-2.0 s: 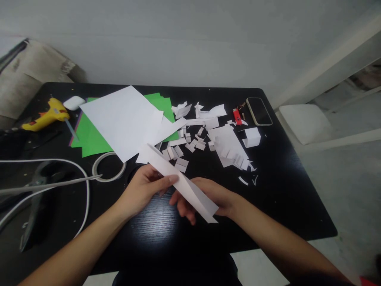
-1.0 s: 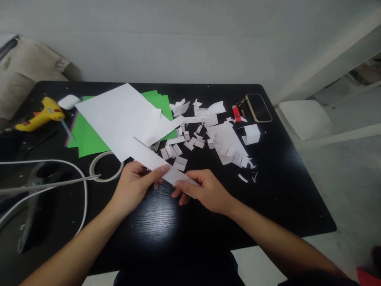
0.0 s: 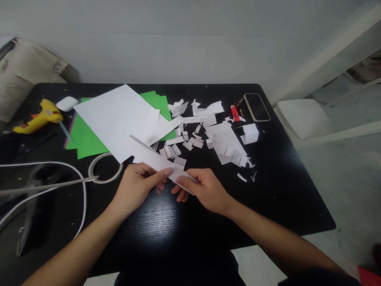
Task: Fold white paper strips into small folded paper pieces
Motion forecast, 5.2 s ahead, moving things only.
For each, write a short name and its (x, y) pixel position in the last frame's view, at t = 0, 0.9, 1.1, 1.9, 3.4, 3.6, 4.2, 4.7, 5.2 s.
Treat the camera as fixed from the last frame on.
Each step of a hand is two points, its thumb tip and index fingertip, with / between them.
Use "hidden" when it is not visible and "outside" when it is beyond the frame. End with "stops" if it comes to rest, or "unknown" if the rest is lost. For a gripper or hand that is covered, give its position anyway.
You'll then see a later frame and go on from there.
long white paper strip: (158, 163) (153, 158) (146, 155) (178, 197) (178, 210) (179, 212) (179, 210) (181, 211) (185, 211)
left hand: (172, 170)/(165, 183) (165, 167)/(159, 177) (162, 165)/(158, 178) (157, 180)/(179, 186) (172, 173)/(171, 179) (174, 175)/(171, 182) (171, 172)/(168, 182) (172, 171)/(168, 181) (175, 172)/(174, 177)
right hand: (175, 178)/(175, 188) (175, 183)/(176, 186) (179, 176)/(179, 176) (196, 156)/(196, 157) (173, 188)/(178, 176) (177, 178)/(181, 177) (175, 179)/(177, 183) (176, 177)/(179, 182) (174, 179)/(177, 189)

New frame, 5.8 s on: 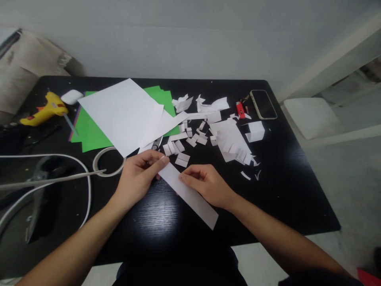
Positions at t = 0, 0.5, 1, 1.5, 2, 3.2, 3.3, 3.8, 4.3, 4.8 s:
long white paper strip: (187, 193) (190, 202) (186, 199) (183, 201) (173, 194) (182, 201) stops
left hand: (168, 158)/(167, 163) (177, 180)/(172, 187) (172, 183)/(170, 188) (174, 189)/(169, 195) (162, 182)/(157, 189) (178, 228)/(176, 201) (169, 228)/(166, 201) (162, 227)/(160, 203) stops
right hand: (177, 176)/(177, 183) (177, 192)/(177, 194) (180, 192)/(180, 196) (180, 196)/(180, 200) (195, 191)/(196, 195) (196, 219)/(184, 205) (195, 219)/(184, 206) (163, 203)/(165, 207) (177, 193)/(182, 202) (220, 191)/(228, 205)

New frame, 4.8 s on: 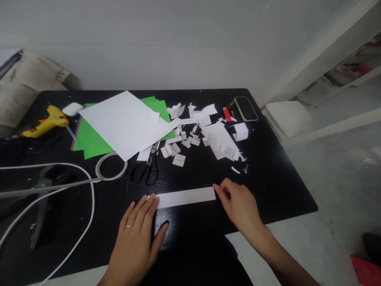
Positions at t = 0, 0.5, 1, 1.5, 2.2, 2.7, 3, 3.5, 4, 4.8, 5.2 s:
long white paper strip: (182, 198) (182, 197) (183, 198) (179, 198) (180, 196) (177, 198) (179, 197) (187, 195) (175, 197) (173, 201) (177, 198)
left hand: (164, 223)/(160, 200) (174, 207)/(178, 203) (175, 192)/(171, 201) (168, 193)/(164, 202) (147, 197)/(142, 208) (144, 197)/(139, 208) (159, 193)/(154, 205) (181, 187)/(178, 195) (159, 192)/(156, 200) (150, 191)/(141, 203) (168, 172)/(158, 184)
right hand: (215, 185)/(222, 197) (189, 188)/(194, 194) (188, 190)/(190, 196) (186, 190)/(191, 200) (218, 184)/(227, 196) (189, 192)/(189, 196) (191, 191)/(192, 197) (192, 191)/(194, 196) (191, 192)/(192, 195) (177, 205)/(174, 191) (183, 200)/(174, 196)

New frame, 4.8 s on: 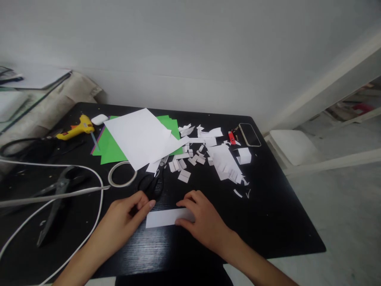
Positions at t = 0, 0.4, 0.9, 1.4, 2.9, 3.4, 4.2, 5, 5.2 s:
long white paper strip: (175, 217) (178, 215) (184, 214) (179, 213) (180, 217) (181, 217) (182, 214) (179, 218) (183, 218)
left hand: (155, 203)/(145, 214) (176, 186)/(165, 197) (170, 175)/(169, 181) (176, 179)/(175, 185) (177, 184)/(181, 174) (178, 184)/(181, 180) (177, 184)/(186, 174) (179, 184)/(179, 180) (180, 183)/(178, 179)
right hand: (178, 222)/(176, 207) (184, 218)/(176, 212) (188, 215)/(179, 205) (174, 201)/(174, 189) (182, 186)/(181, 181) (185, 184)/(183, 187) (185, 178)/(185, 183) (184, 181)/(182, 183) (183, 182)/(183, 183)

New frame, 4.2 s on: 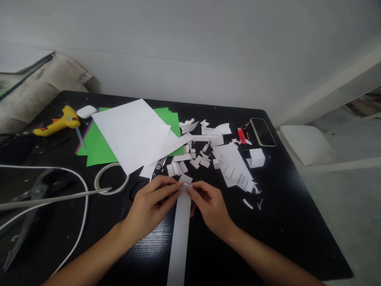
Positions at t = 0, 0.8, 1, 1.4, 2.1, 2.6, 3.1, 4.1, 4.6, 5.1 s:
long white paper strip: (180, 235) (177, 239) (182, 239) (181, 237) (170, 239) (162, 240) (168, 235) (160, 241) stops
left hand: (176, 193)/(187, 183) (178, 193)/(178, 188) (179, 192)/(178, 186) (178, 189)/(175, 184) (179, 190)/(174, 191) (178, 191)/(175, 193) (177, 190)/(179, 189) (179, 194)/(182, 197) (179, 195)/(177, 185) (184, 197)/(183, 190)
right hand: (186, 188)/(185, 192) (184, 191)/(182, 192) (183, 193)/(183, 192) (186, 191)/(185, 192) (182, 200)/(180, 189) (183, 196)/(183, 189) (184, 193)/(188, 188) (186, 191)/(189, 187) (185, 192)/(189, 188) (184, 196)/(189, 191)

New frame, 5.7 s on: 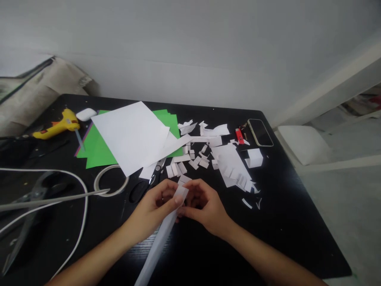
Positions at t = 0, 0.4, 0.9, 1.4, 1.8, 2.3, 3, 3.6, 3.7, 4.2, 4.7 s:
long white paper strip: (160, 241) (154, 241) (150, 240) (150, 242) (148, 244) (152, 242) (152, 243) (151, 243) stops
left hand: (184, 195)/(184, 195) (185, 196)/(186, 198) (188, 199)/(185, 200) (187, 198)/(185, 203) (186, 199)/(185, 203) (184, 198)/(182, 207) (186, 196)/(182, 206) (183, 194)/(180, 202) (184, 195)/(180, 203) stops
right hand: (176, 213)/(184, 190) (181, 200)/(184, 192) (183, 197)/(185, 194) (185, 194)/(184, 193) (183, 196)/(186, 194) (183, 197)/(184, 194) (182, 196)/(181, 195) (182, 199)/(184, 195) stops

